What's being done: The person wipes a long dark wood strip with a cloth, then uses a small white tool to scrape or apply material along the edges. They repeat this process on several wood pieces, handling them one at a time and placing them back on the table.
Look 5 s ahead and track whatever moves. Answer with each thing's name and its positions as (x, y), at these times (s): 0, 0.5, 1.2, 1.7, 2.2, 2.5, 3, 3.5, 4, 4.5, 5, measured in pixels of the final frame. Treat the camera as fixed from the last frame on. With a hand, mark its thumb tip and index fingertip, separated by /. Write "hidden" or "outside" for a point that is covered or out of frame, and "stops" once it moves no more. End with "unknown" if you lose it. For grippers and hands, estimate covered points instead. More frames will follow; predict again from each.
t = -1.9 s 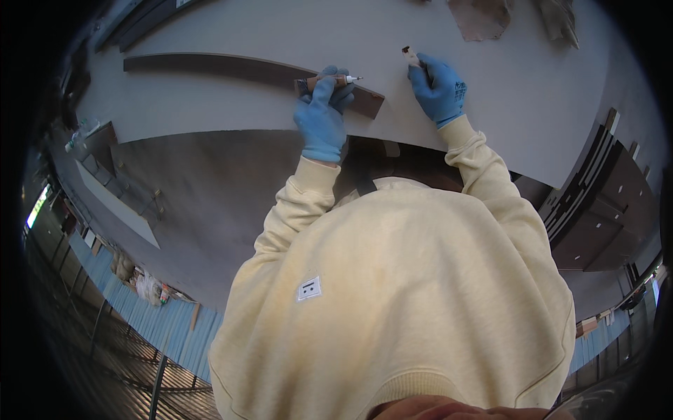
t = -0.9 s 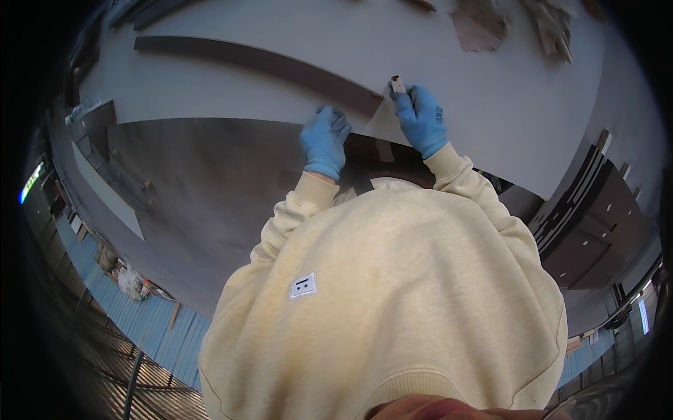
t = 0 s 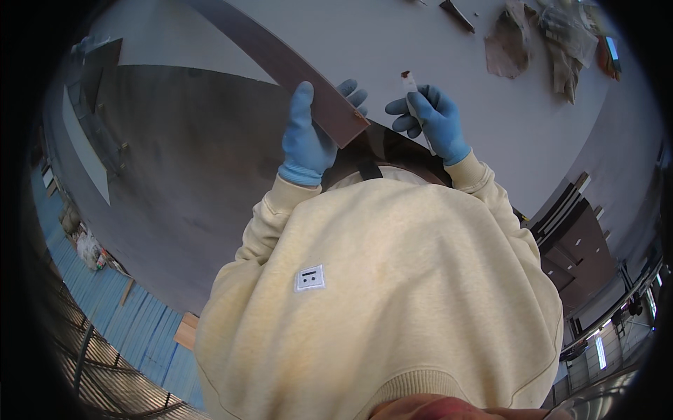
long dark wood strip: (282, 63) (250, 83) (250, 102) (254, 101) (253, 103) (254, 102) (253, 100) (248, 101) (248, 99) (252, 96) (256, 96)
small white spatula: (413, 101) (374, 108) (331, 158) (324, 157) (324, 157) (329, 154) (322, 148) (324, 147) (317, 150) (311, 153) (346, 179)
left hand: (302, 88)/(330, 79) (254, 119)/(293, 102) (243, 140)/(280, 125) (245, 141)/(283, 121) (243, 143)/(281, 122) (246, 141)/(282, 121) (243, 138)/(280, 119) (235, 139)/(274, 119) (236, 138)/(274, 118) (239, 133)/(277, 114) (241, 135)/(282, 112)
right hand: (414, 93)/(403, 95) (387, 113)/(366, 97) (328, 151)/(335, 146) (316, 149)/(329, 141) (318, 153)/(331, 143) (321, 146)/(333, 137) (319, 137)/(322, 132) (318, 134)/(330, 132) (309, 139)/(323, 134) (308, 142)/(316, 138) (340, 169)/(349, 162)

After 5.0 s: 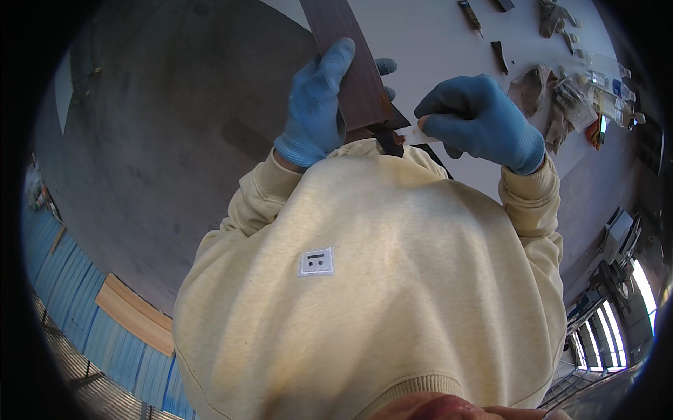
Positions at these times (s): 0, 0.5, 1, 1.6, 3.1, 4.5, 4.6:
small white spatula: (420, 134) (408, 99) (418, 94) (433, 97) (421, 91) (438, 96) (441, 92)
left hand: (346, 44)/(370, 51) (345, 45)/(372, 53) (347, 42)/(378, 53) (348, 45)/(374, 53) (348, 45)/(376, 50) (354, 43)/(383, 59) (359, 45)/(388, 61)
right hand: (424, 122)/(423, 121) (415, 84)/(413, 88) (426, 84)/(422, 83) (440, 86)/(440, 91) (430, 77)/(428, 83) (451, 87)/(444, 90) (452, 84)/(444, 86)

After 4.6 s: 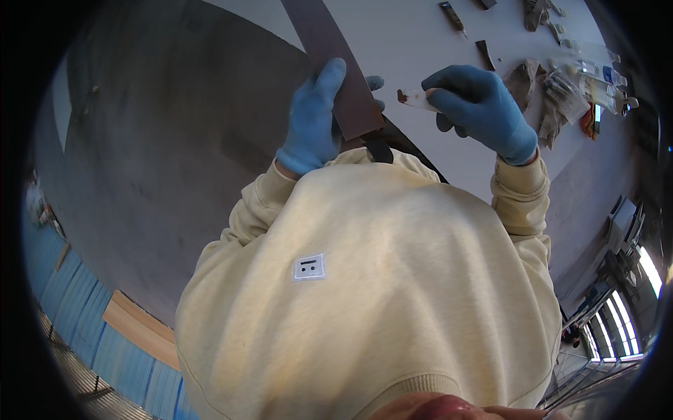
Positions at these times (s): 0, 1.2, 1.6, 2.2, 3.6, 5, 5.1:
long dark wood strip: (321, 39) outside (336, 0) stops
small white spatula: (422, 100) (511, 103) (523, 121) (541, 137) (432, 133) (518, 133) (518, 133)
stained beige cloth: (523, 83) (523, 83) (523, 83) (562, 130) (403, 65) (394, 120) (397, 124)
left hand: (337, 62)/(369, 74) (404, 62)/(387, 69) (526, 83)/(537, 78) (556, 113)/(561, 118) (383, 37)/(382, 33) (377, 90)/(386, 93) (378, 95)/(386, 98)
right hand: (432, 91)/(426, 93) (512, 108)/(512, 101) (522, 127)/(521, 120) (545, 137)/(538, 127) (431, 143)/(424, 133) (428, 130)/(420, 113) (433, 131)/(426, 112)

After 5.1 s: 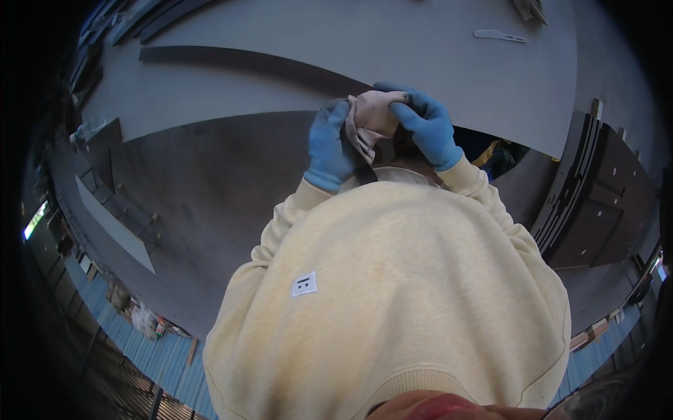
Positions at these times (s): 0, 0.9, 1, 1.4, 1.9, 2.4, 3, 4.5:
stained beige cloth: (373, 120) (386, 104) (384, 106) (378, 100) (377, 99) (378, 100) (381, 99) (372, 108)
left hand: (338, 108)/(349, 104) (357, 105)/(355, 66) (358, 105)/(358, 64) (363, 106)/(357, 65) (360, 107)/(357, 64) (361, 105)/(356, 65) (364, 105)/(356, 66) (365, 113)/(370, 105)
right hand: (403, 104)/(389, 90) (386, 101)/(385, 103) (382, 102)/(382, 104) (372, 93)/(376, 99) (371, 93)/(376, 100) (372, 92)/(378, 103) (377, 91)/(382, 105) (371, 110)/(375, 107)

